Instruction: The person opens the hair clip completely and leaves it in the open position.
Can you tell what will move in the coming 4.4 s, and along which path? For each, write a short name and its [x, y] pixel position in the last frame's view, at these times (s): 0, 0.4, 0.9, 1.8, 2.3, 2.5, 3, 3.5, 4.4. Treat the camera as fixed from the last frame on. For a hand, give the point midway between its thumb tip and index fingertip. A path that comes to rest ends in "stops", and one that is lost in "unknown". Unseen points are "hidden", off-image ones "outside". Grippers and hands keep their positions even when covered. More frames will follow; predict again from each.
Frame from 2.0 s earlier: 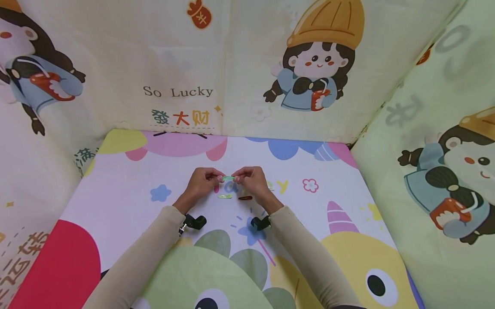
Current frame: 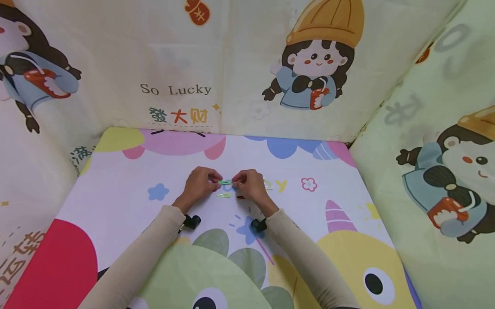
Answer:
left hand: [220, 183] [217, 187] [218, 195] [218, 188] [218, 188] [218, 188] [217, 189] [220, 190] [219, 194]
right hand: [232, 183] [231, 188] [227, 195] [229, 188] [229, 188] [229, 188] [229, 189] [229, 188] [226, 194]

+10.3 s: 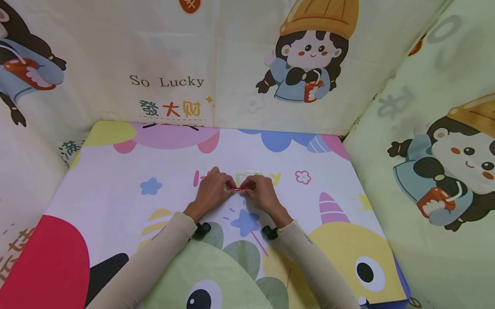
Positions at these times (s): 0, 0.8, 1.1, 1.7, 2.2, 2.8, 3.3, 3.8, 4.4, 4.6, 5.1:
left hand: [234, 191] [233, 192] [233, 192] [237, 188] [239, 181] [243, 173] [246, 169] stops
right hand: [240, 191] [240, 193] [240, 192] [244, 185] [249, 178] [256, 169] stops

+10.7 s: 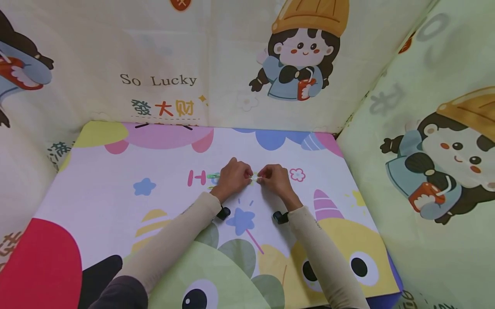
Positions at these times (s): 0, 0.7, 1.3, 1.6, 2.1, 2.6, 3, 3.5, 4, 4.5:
cream hair clip: [254, 179] [255, 178] [256, 173] [256, 168] [256, 167] [255, 167] [255, 167] [257, 170] [255, 175] [256, 179]
left hand: [251, 178] [251, 177] [253, 171] [254, 168] [252, 166] [252, 167] [252, 167] [252, 168] [252, 174] [251, 178]
right hand: [258, 178] [258, 178] [259, 173] [259, 169] [258, 167] [258, 168] [258, 168] [257, 171] [257, 176] [256, 180]

